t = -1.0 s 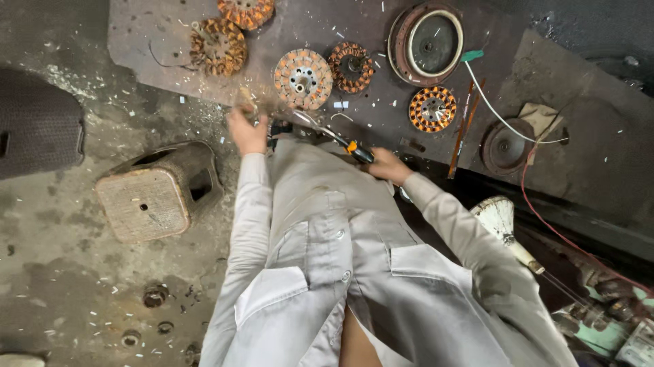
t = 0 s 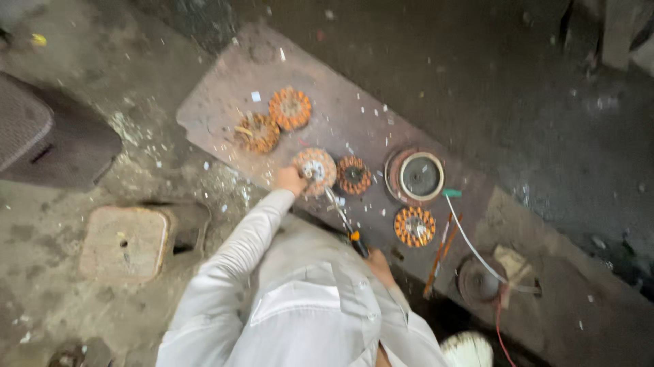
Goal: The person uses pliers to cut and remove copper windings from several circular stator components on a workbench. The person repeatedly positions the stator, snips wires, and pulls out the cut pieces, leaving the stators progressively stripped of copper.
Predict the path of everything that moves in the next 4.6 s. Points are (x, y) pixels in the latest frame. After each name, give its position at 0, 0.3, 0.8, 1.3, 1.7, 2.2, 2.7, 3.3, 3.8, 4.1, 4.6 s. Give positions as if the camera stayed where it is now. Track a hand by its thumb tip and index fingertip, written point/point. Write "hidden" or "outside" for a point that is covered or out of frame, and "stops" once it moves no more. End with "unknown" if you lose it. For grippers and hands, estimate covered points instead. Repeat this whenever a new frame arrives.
orange-and-black handled cutting pliers: (349, 228) (346, 233) (349, 223) (345, 219) (344, 226) (339, 228) (346, 233) (358, 238) (364, 237) (394, 237) (400, 246)
round stator with shaft and trimmed copper windings: (314, 170) (315, 173) (314, 169) (309, 172) (307, 175) (313, 172) (316, 175) (312, 174) (305, 176) (328, 169) (329, 161)
left hand: (306, 180)/(301, 176) (301, 172)/(295, 155) (304, 174)/(290, 160) (310, 151)/(306, 150) (309, 151)/(306, 150) (312, 151)/(310, 149) (316, 153)/(314, 150) (300, 175)/(295, 158) (302, 175)/(292, 163) (321, 166)/(319, 160) (324, 168)/(315, 157)
right hand: (352, 256)/(360, 249) (352, 256)/(359, 257) (350, 246)/(356, 258) (349, 242)/(357, 244) (348, 244)/(355, 247) (341, 254)/(350, 258) (349, 261)/(356, 265) (349, 263)/(356, 256) (355, 256)/(360, 256) (380, 253)/(379, 256) (382, 256)/(380, 261)

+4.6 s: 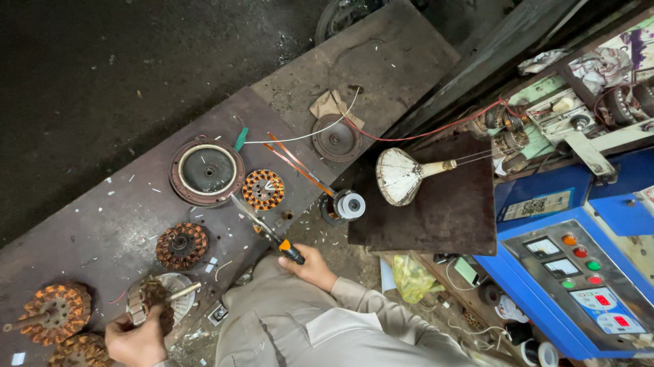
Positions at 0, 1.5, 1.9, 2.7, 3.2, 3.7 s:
orange-and-black handled cutting pliers: (273, 236) (264, 233) (267, 236) (264, 244) (259, 257) (187, 291)
round stator with shaft and trimmed copper windings: (149, 300) (143, 303) (147, 302) (130, 346) (154, 357) (166, 337)
left hand: (157, 306)/(137, 318) (166, 307)/(133, 307) (164, 303)/(132, 308) (170, 342)/(118, 349) (190, 345)/(139, 354) (153, 357)/(149, 364)
right hand: (279, 260)/(285, 260) (278, 260)/(283, 259) (279, 262)/(282, 258) (276, 272)/(282, 272) (270, 278)/(274, 273) (205, 310)/(216, 305)

